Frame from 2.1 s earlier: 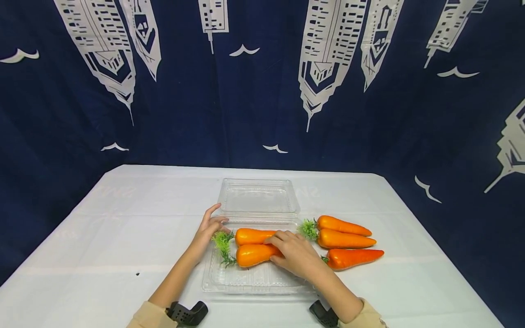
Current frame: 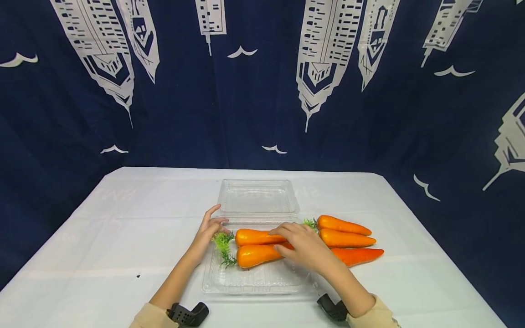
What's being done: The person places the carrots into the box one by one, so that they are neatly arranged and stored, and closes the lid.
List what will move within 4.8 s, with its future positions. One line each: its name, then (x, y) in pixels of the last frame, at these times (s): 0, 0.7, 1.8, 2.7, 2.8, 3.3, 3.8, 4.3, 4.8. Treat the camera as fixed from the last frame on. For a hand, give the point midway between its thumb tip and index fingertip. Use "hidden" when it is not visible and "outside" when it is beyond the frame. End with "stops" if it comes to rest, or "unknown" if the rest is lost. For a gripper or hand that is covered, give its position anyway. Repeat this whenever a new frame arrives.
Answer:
right hand: (278, 241) (283, 233) (306, 234) (326, 237) (329, 237) (340, 236) (349, 234) (355, 234) (358, 237)

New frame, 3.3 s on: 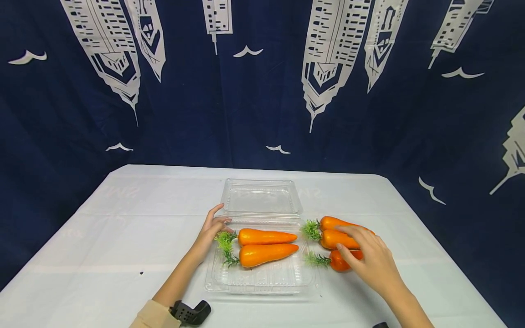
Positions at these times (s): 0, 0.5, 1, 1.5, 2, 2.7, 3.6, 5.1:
right hand: (343, 238) (353, 235) (359, 236) (362, 239) (359, 247) (361, 258) stops

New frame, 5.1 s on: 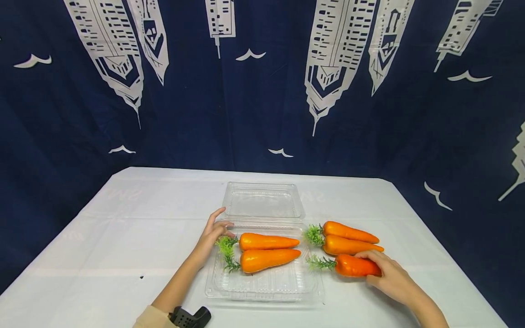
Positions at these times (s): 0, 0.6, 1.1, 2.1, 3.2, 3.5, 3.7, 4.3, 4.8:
red-orange carrot with green leaves: (361, 267) (363, 264) (362, 260) (365, 244) (345, 239) (336, 242) (330, 243) (313, 247) (298, 253)
right hand: (365, 269) (367, 265) (366, 261) (370, 243) (350, 240) (341, 242) (336, 242) (318, 247) (303, 252)

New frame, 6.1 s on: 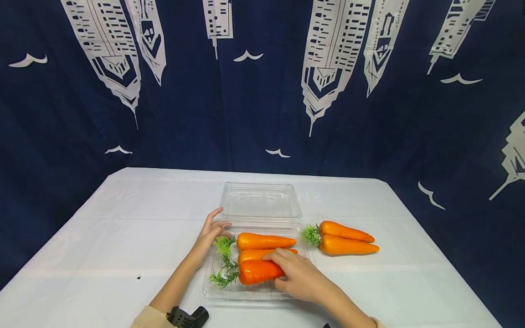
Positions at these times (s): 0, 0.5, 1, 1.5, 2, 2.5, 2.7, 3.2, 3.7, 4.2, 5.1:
right hand: (275, 270) (269, 271) (268, 272) (269, 275) (272, 278) (278, 277) (279, 275) (281, 265) (283, 256) (287, 249) (302, 235)

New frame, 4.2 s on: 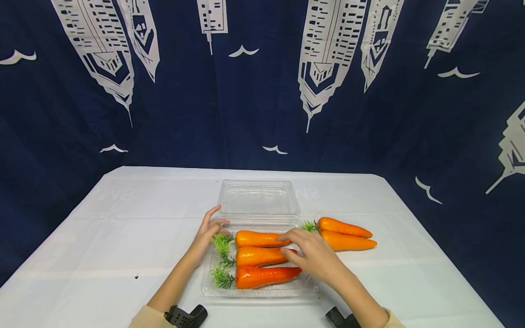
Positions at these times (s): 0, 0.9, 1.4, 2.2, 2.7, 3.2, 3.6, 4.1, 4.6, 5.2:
right hand: (286, 246) (301, 232) (309, 227) (321, 221) (332, 221) (340, 228) (343, 234) (346, 238) (350, 244) (352, 249)

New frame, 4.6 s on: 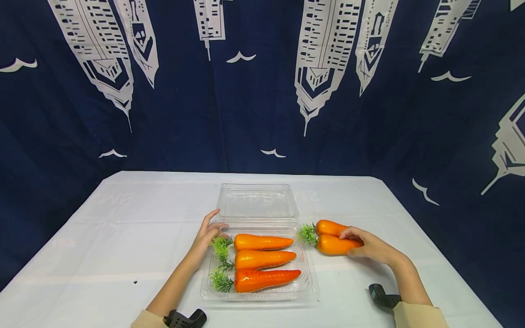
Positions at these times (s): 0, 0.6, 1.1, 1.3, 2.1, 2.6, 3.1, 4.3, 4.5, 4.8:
orange carrot with green leaves: (345, 246) (346, 249) (347, 250) (347, 251) (355, 247) (359, 242) (353, 238) (335, 234) (333, 233) (329, 233)
right hand: (349, 246) (351, 251) (353, 252) (354, 252) (361, 249) (363, 243) (358, 239) (342, 236) (339, 235) (335, 235)

